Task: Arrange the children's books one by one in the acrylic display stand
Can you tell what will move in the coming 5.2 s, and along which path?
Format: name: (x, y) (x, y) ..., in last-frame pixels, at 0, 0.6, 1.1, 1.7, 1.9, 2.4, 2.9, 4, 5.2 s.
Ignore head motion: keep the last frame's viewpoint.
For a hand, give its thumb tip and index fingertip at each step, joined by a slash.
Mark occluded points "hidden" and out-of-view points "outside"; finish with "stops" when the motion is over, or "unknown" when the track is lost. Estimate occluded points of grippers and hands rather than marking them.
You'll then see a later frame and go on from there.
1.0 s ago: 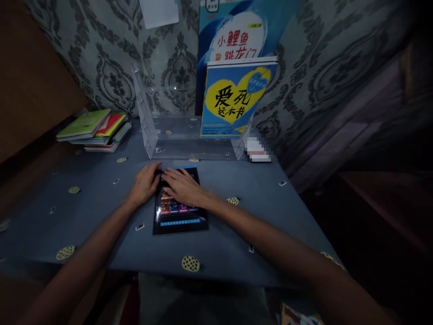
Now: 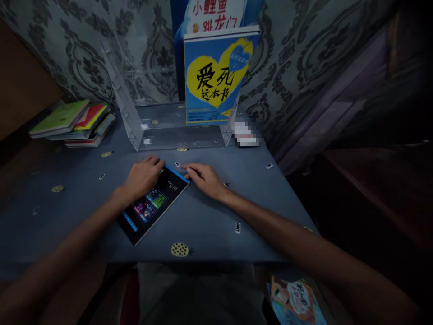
blue Earth book with black back cover: (152, 202) (151, 193) (152, 193) (152, 193) (151, 193) (152, 197) (170, 185) (168, 181) (169, 181)
left hand: (160, 167)/(162, 168) (185, 186)/(177, 189) (184, 184)/(177, 186) (184, 187)/(178, 188) (184, 188)/(179, 185) (123, 206)/(125, 193) (154, 188)/(154, 178) (169, 208)/(175, 202) (166, 212)/(175, 204)
right hand: (186, 169)/(178, 169) (191, 169)/(183, 172) (191, 168)/(184, 171) (191, 170)/(187, 177) (187, 178)/(186, 182) (187, 184)/(185, 188) (194, 166)/(195, 167) (197, 168)/(193, 166) (175, 215)/(166, 218)

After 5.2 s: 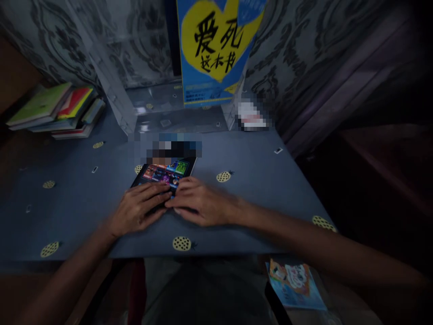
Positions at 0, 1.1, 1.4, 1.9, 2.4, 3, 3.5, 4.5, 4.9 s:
blue Earth book with black back cover: (166, 172) (169, 172) (176, 179) (185, 187) (183, 185) (183, 183) (182, 182) (165, 144) (159, 175)
left hand: (165, 206)/(175, 196) (156, 177)/(157, 169) (159, 183)/(163, 179) (170, 172)/(171, 160) (169, 172)/(173, 159) (170, 173)/(171, 159) (167, 175)/(173, 166) (140, 120)/(147, 127) (157, 147)/(156, 150)
right hand: (175, 209)/(165, 212) (189, 168)/(190, 149) (190, 169)/(192, 149) (187, 178)/(187, 160) (192, 219)/(179, 185) (191, 218)/(178, 197) (195, 206)/(184, 203) (194, 142)/(196, 151) (190, 159)/(193, 158)

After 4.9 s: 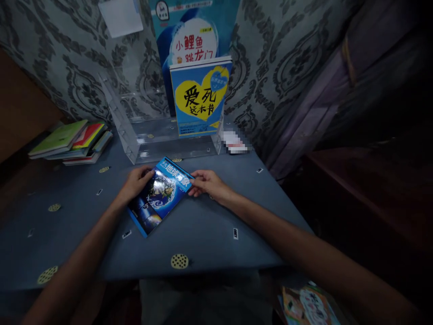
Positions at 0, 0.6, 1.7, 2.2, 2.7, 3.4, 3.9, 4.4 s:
left hand: (157, 171)/(156, 173) (187, 195)/(182, 187) (188, 192)/(184, 191) (150, 222)/(155, 200) (163, 227)/(169, 214) (164, 225)/(170, 217) (153, 189)/(152, 177) (151, 177)/(150, 171)
right hand: (185, 180)/(188, 179) (200, 174)/(197, 172) (199, 178)/(193, 176) (196, 180)/(192, 183) (194, 174)/(186, 171) (179, 220)/(165, 217) (172, 209)/(168, 198) (171, 195)/(175, 173)

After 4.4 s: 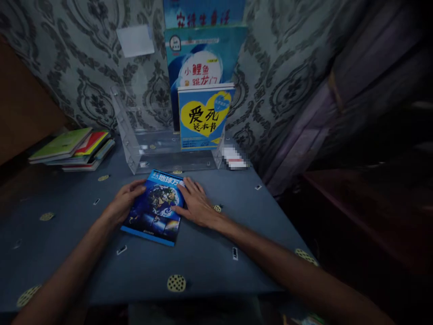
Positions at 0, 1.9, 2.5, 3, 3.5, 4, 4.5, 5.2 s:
blue Earth book with black back cover: (158, 207) (189, 171) (196, 137) (200, 130) (204, 125) (204, 136) (203, 143) (203, 143)
left hand: (151, 188)/(150, 181) (166, 156)/(170, 155) (175, 128)/(170, 136) unknown
right hand: (170, 207)/(175, 185) (210, 169)/(211, 174) (219, 138)/(215, 130) unknown

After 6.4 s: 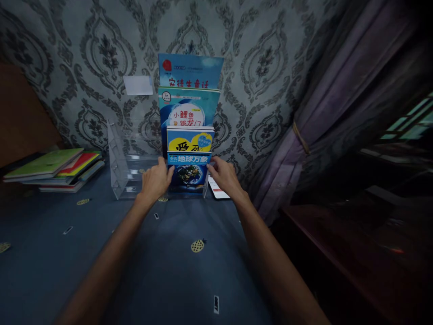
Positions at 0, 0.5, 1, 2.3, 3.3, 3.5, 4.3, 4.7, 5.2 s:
blue Earth book with black back cover: (188, 172) (188, 172) (188, 173) (190, 181) (185, 181) (185, 182) (187, 173) stops
left hand: (172, 167)/(164, 164) (172, 166)/(163, 162) (170, 165)/(164, 158) (174, 162)/(173, 167) (128, 136)/(135, 147) (146, 151)/(150, 155) (166, 171)/(168, 165) (167, 169)/(169, 164) (165, 170)/(165, 166)
right hand: (208, 165)/(206, 162) (208, 165)/(207, 162) (210, 163)/(212, 155) (212, 154)/(214, 163) (198, 167)/(199, 169) (197, 172)/(195, 170) (201, 167)/(200, 153) stops

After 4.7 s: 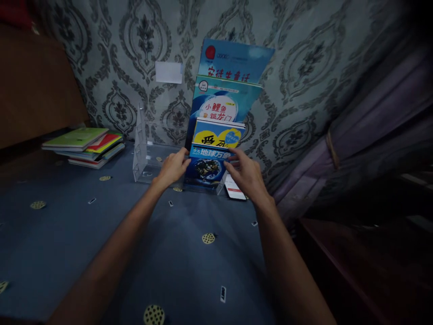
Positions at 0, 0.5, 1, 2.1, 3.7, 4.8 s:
blue Earth book with black back cover: (207, 167) (208, 166) (208, 166) (210, 176) stops
left hand: (188, 160)/(190, 156) (186, 160)/(187, 157) (187, 161)/(187, 156) (194, 168)/(194, 163) unknown
right hand: (224, 163)/(225, 149) (225, 163)/(225, 149) (225, 163)/(225, 150) (228, 170)/(225, 165) (158, 256)/(158, 262) (157, 253)/(156, 260)

